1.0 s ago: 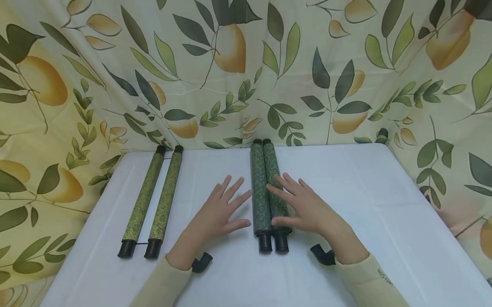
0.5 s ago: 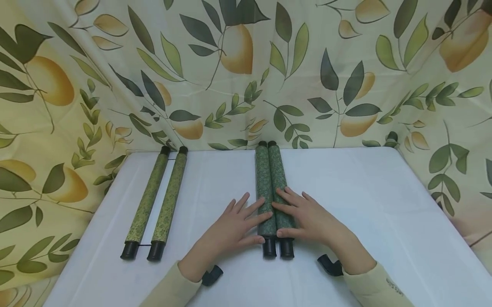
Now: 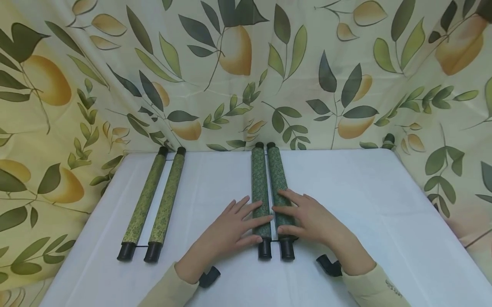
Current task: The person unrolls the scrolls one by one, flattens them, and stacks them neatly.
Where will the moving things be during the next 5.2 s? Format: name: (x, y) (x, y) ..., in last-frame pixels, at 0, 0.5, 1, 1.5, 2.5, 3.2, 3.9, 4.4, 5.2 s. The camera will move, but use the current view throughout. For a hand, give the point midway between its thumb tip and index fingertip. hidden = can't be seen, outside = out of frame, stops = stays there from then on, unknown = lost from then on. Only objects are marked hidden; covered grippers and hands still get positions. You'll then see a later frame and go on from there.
left hand: (275, 227) (272, 227) (271, 227) (269, 226) (264, 223) (260, 222) (256, 219) (255, 219) (249, 217)
right hand: (283, 219) (286, 218) (288, 216) (289, 220) (296, 216) (298, 216) (302, 214) (305, 214) (307, 213)

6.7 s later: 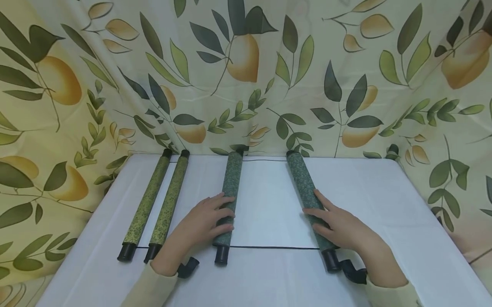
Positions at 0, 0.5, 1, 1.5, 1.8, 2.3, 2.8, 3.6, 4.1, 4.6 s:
left hand: (243, 223) (242, 221) (240, 222) (239, 222) (237, 222) (237, 222) (235, 217) (235, 222) (228, 217) (224, 216)
right hand: (316, 218) (321, 218) (326, 217) (326, 218) (325, 220) (327, 221) (331, 217) (333, 220) (338, 218) (338, 221)

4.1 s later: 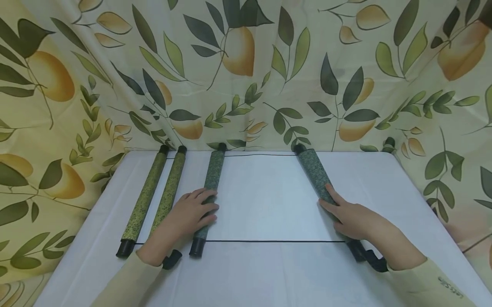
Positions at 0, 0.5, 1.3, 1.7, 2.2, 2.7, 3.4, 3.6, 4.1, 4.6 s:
left hand: (226, 213) (222, 212) (217, 213) (215, 212) (211, 214) (207, 212) (206, 215) stops
right hand: (335, 211) (335, 215) (340, 213) (345, 213) (346, 216) (350, 213) (353, 217) (354, 216) (359, 216) (360, 220)

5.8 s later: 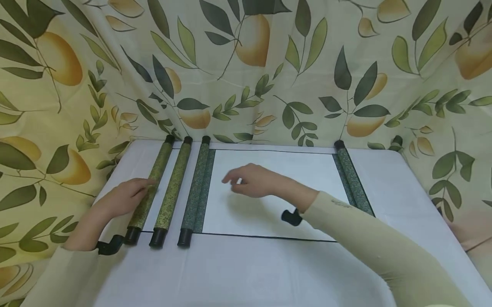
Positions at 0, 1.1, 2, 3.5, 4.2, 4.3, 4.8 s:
yellow-green patterned scroll: (163, 187) (163, 186) (200, 181) (264, 185) stops
left hand: (162, 186) (172, 179) (207, 181) (270, 185) stops
right hand: (237, 186) (176, 177) (207, 170) (277, 178) (278, 179) (278, 180) (283, 178)

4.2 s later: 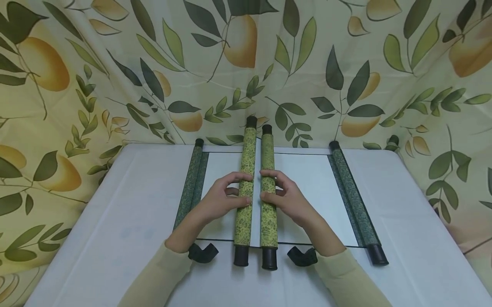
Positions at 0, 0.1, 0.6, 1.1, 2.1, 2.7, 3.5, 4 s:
left hand: (261, 189) (260, 189) (258, 187) (258, 187) (256, 186) (253, 186) (250, 184) (249, 183)
right hand: (269, 182) (270, 183) (275, 181) (275, 180) (278, 178) (279, 178) (281, 178) (283, 178)

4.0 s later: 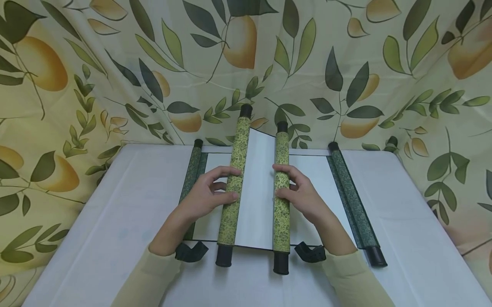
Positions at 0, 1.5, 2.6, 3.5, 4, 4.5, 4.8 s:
left hand: (248, 184) (246, 184) (243, 182) (241, 181) stops
right hand: (282, 179) (286, 178) (288, 177) (291, 177) (293, 177) stops

